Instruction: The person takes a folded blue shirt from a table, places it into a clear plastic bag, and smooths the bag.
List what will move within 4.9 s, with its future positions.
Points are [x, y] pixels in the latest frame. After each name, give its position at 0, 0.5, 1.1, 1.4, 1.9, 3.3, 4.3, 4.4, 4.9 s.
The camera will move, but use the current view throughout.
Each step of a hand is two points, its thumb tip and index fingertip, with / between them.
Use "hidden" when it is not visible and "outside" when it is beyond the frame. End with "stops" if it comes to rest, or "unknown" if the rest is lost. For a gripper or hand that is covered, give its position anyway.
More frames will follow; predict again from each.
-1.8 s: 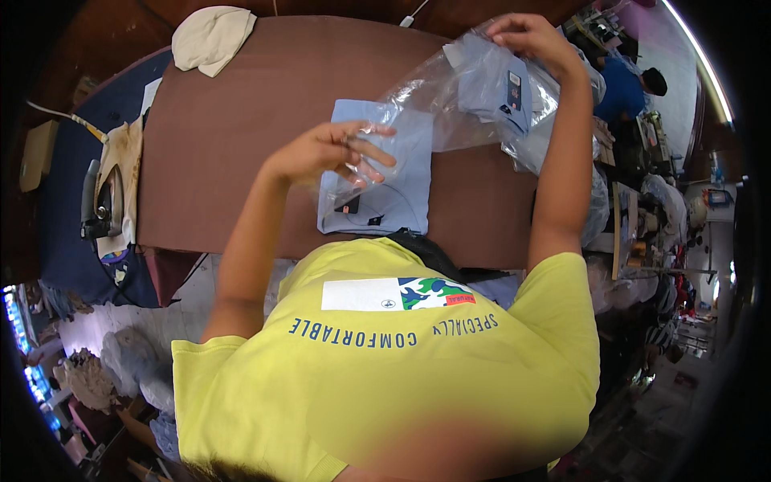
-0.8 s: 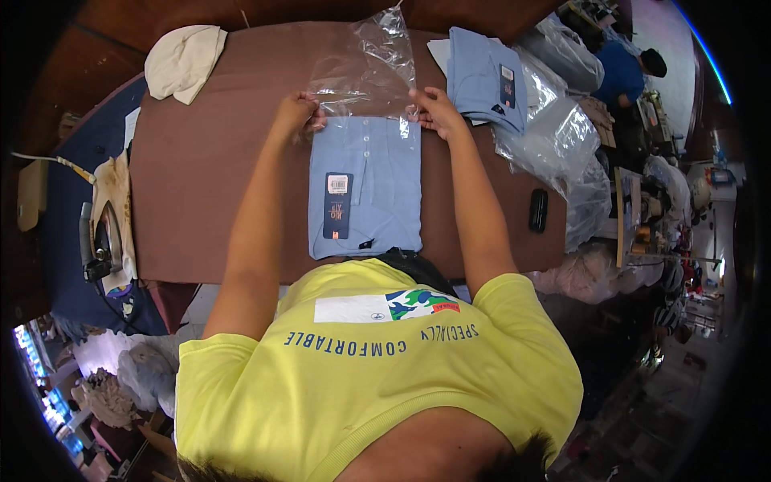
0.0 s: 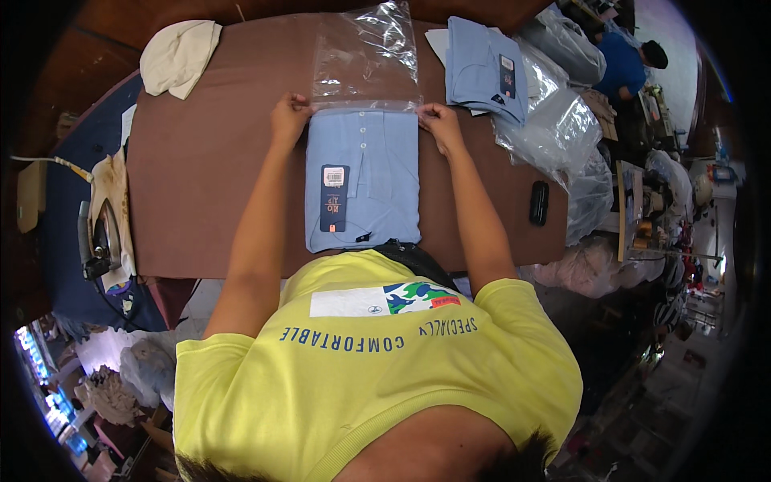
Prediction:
clear plastic bag: [366, 60] [382, 65] [377, 69] [378, 82] [375, 83] [368, 89] [356, 128] stops
left hand: [313, 108]/[303, 100] [332, 111]/[330, 101] [313, 117]/[306, 113] [309, 130]/[307, 126] [303, 135]/[307, 128] [313, 111]/[316, 117] [323, 217]/[307, 185] [334, 242]/[328, 199] [333, 229]/[329, 189]
right hand: [416, 116]/[415, 107] [421, 127]/[417, 111] [414, 139]/[411, 128] [410, 163]/[408, 151] [402, 163]/[400, 152] [404, 162]/[401, 153] [414, 202]/[411, 193] [413, 197]/[411, 189] [410, 202]/[409, 192]

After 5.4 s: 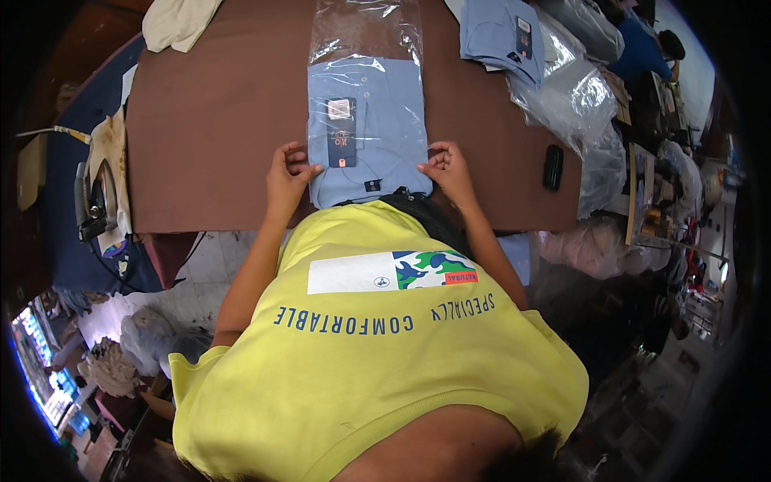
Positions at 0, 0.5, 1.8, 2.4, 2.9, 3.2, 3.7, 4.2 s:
clear plastic bag: [366, 82] [367, 83] [354, 106] [363, 101] [363, 97] [364, 95] [364, 92] [367, 89]
left hand: [320, 166]/[296, 146] [313, 159]/[299, 134] [317, 165]/[308, 149] [318, 170]/[307, 141] [323, 133]/[321, 128] [334, 160]/[344, 143] [337, 162]/[339, 138] [343, 139]/[334, 111]
right hand: [416, 168]/[430, 143] [412, 169]/[426, 150] [411, 159]/[411, 157] [416, 152]/[417, 139] [349, 149]/[343, 137] [355, 129]/[355, 116] [353, 126]/[354, 118] [353, 135]/[350, 132]

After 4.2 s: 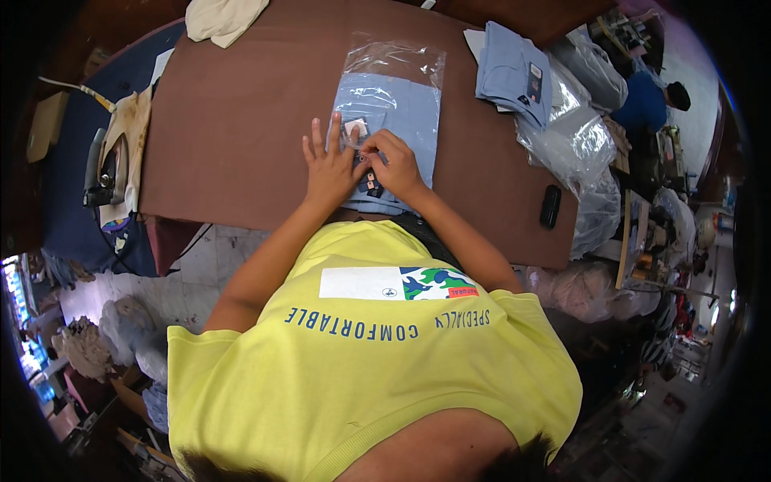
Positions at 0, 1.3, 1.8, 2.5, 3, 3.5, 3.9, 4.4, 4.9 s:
folded blue shirt: [385, 139] [391, 137] [388, 138] [387, 136] [386, 136] [382, 140] [384, 142] [383, 149] [381, 157]
left hand: [360, 157]/[356, 130] [364, 137]/[362, 116] [353, 140]/[352, 130] [344, 148]/[347, 134] [343, 147]/[343, 129] [328, 140]/[327, 131] [339, 134]/[341, 125] [322, 165]/[325, 164] [322, 158]/[322, 160]
right hand: [371, 154]/[369, 151] [382, 152]/[379, 138] [371, 138]/[375, 131] [359, 129]/[361, 125] [375, 191]/[375, 188] [529, 294]/[532, 300] [440, 199]/[444, 173] [434, 189]/[429, 182] [433, 188]/[431, 184]

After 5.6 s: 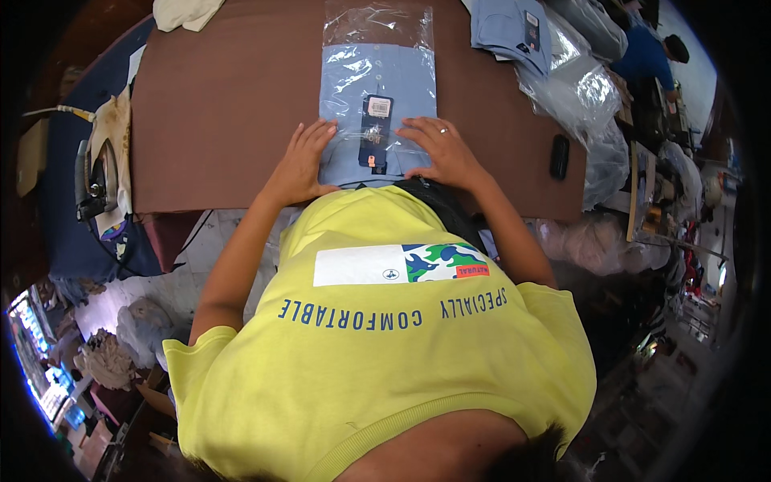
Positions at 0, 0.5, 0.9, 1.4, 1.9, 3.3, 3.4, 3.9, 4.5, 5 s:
folded blue shirt: [378, 114] [375, 107] [378, 72] [383, 47] [382, 45] [385, 51] [386, 49] [415, 12] [423, 41] [418, 50]
clear plastic bag: [378, 87] [374, 83] [378, 61] [383, 45] [382, 49] [385, 60] [386, 57] [415, 16] [423, 52] [417, 62]
left hand: [341, 178]/[341, 129] [338, 167]/[341, 121] [340, 130]/[347, 115] [351, 88]/[356, 81] [337, 104]/[348, 92] [384, 82]/[385, 52] [371, 87]/[361, 58] [399, 73]/[400, 63] [405, 110]/[410, 98] [423, 92]/[441, 74]
right hand: [409, 169]/[401, 133] [420, 166]/[411, 134] [424, 127]/[417, 124] [424, 97]/[418, 94] [413, 102]/[410, 93] [440, 116]/[450, 111] [439, 96]/[439, 101] [376, 55]/[384, 39] [464, 104]/[462, 94] [449, 134]/[452, 130]

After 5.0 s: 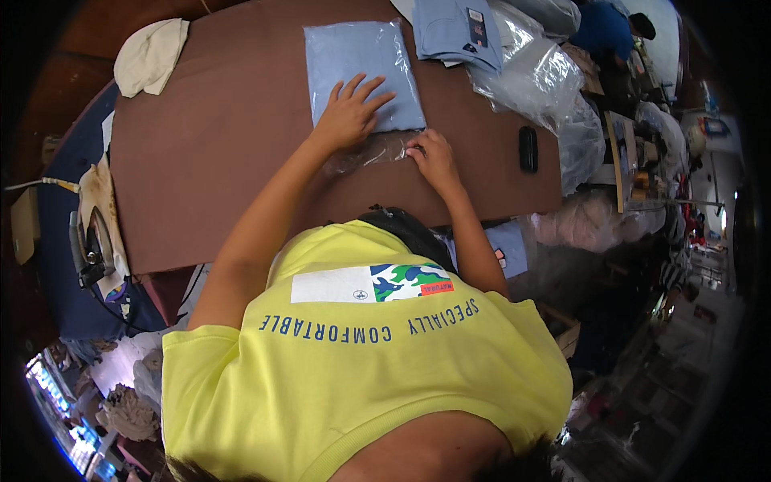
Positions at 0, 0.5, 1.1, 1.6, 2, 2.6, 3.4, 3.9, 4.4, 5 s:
folded blue shirt: [363, 76] [365, 80] [364, 83] [363, 86] [361, 91] [351, 131] [343, 156] [342, 151] [342, 154] [342, 158]
clear plastic bag: [364, 88] [366, 93] [365, 101] [365, 104] [360, 106] [350, 145] [343, 166] [342, 158] [344, 163] [344, 165]
right hand: [409, 151]/[412, 146] [416, 173]/[415, 173] [371, 176]/[370, 160] [341, 150]/[327, 126] [362, 165]/[353, 132] [391, 233]/[392, 191] [403, 218]/[398, 212] [396, 229]/[390, 224] [399, 232]/[396, 227] [407, 204]/[403, 201]

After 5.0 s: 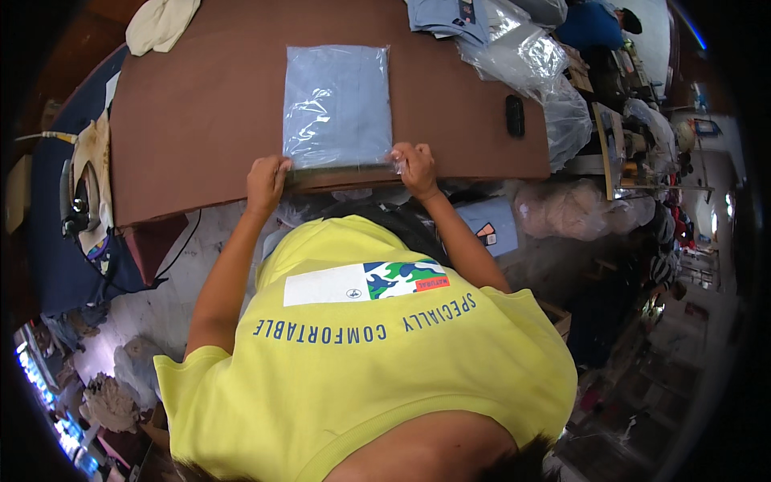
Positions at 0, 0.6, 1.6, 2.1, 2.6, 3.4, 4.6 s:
folded blue shirt: [337, 106] [337, 102] [340, 96] [342, 93] [341, 93] [333, 136] [317, 113]
clear plastic bag: [339, 113] [337, 102] [340, 96] [342, 93] [341, 93] [333, 136] [317, 113]
left hand: [285, 165]/[286, 161] [287, 126]/[279, 131] [292, 110]/[281, 116] [294, 110]/[284, 108] [294, 110]/[296, 93] [287, 197]/[310, 173] [327, 103]/[324, 80]
right hand: [398, 155]/[394, 152] [395, 122]/[395, 123] [394, 114]/[398, 116] [387, 110]/[396, 108] [388, 109]/[390, 94] [404, 181]/[381, 143] [332, 109]/[334, 82]

